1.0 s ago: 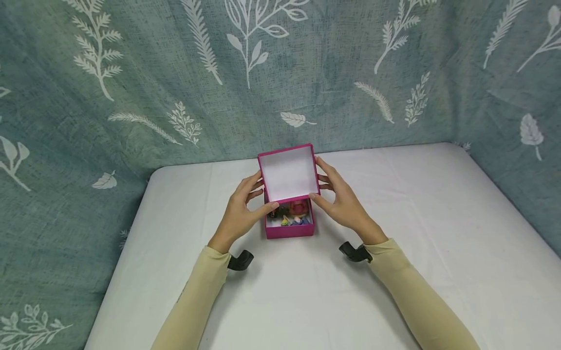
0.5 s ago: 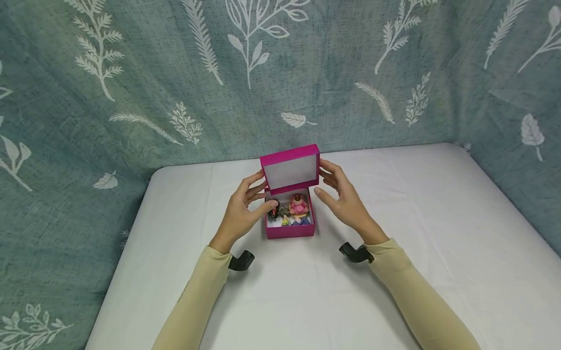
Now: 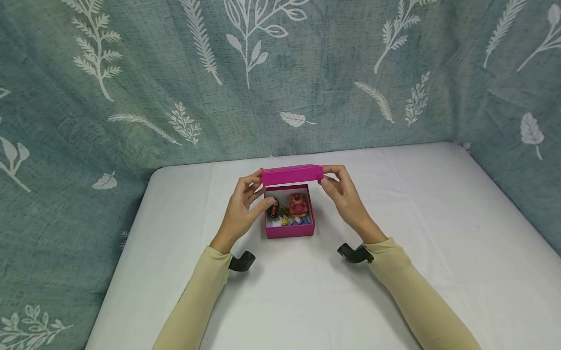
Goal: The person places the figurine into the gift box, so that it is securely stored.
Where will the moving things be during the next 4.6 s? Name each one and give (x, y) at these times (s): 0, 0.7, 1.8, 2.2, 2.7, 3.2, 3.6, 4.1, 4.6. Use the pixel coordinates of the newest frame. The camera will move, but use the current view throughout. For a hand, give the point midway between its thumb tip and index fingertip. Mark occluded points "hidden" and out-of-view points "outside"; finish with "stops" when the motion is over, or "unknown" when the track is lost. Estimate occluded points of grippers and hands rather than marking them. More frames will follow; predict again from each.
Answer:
magenta gift box lid: (293, 175) (291, 179) (293, 188) (293, 196) (291, 198) (289, 199) (288, 200) (287, 203) (288, 206)
left hand: (275, 190) (278, 189) (282, 198) (283, 206) (282, 207) (280, 208) (278, 210) (279, 214) (280, 215)
right hand: (327, 176) (318, 179) (313, 192) (313, 200) (311, 202) (309, 202) (308, 204) (308, 207) (308, 209)

